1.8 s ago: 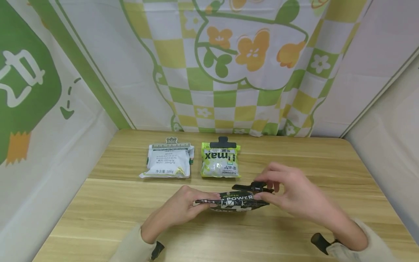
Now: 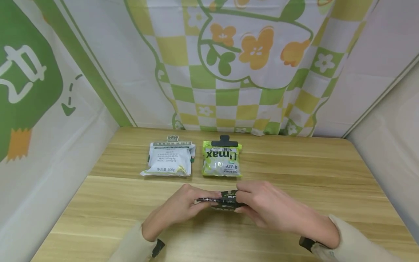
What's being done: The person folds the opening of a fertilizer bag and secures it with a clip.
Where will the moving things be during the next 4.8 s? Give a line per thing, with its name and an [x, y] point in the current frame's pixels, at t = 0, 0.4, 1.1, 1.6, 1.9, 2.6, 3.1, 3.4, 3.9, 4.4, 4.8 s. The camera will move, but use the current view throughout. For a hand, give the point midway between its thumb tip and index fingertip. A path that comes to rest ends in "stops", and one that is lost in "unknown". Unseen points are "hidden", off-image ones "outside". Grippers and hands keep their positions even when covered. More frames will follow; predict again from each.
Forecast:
black and white Loose Soil fertilizer bag: [229, 201] [228, 200] [228, 200] [229, 199] [230, 198] [233, 198] [233, 198] [233, 198] [232, 198] [236, 200] [247, 198]
black bag clip: [230, 198] [228, 197] [228, 197] [232, 195] [235, 193] [239, 192] [238, 193] [239, 193] [238, 192] [241, 190] [251, 182]
left hand: [213, 200] [213, 199] [213, 199] [214, 197] [215, 196] [215, 196] [215, 197] [214, 197] [212, 198] [215, 196] [224, 190]
right hand: [233, 208] [231, 206] [230, 204] [228, 199] [229, 195] [250, 193] [240, 202] [239, 202] [238, 199] [238, 201] [249, 201]

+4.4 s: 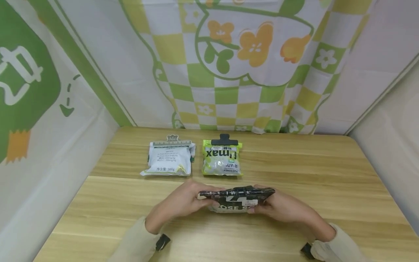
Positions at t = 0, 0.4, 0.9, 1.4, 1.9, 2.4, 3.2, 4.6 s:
black and white Loose Soil fertilizer bag: [236, 200] [247, 198] [262, 187] [276, 173] [280, 162] [284, 162] [280, 164] [281, 165]
black bag clip: [241, 190] [251, 182] [266, 166] [281, 147] [285, 137] [285, 142] [281, 148] [281, 148]
left hand: [215, 196] [224, 190] [231, 182] [239, 164] [253, 146] [260, 153] stops
right hand: [238, 200] [249, 201] [281, 201] [287, 188] [289, 175] [295, 171] [289, 171] [296, 157]

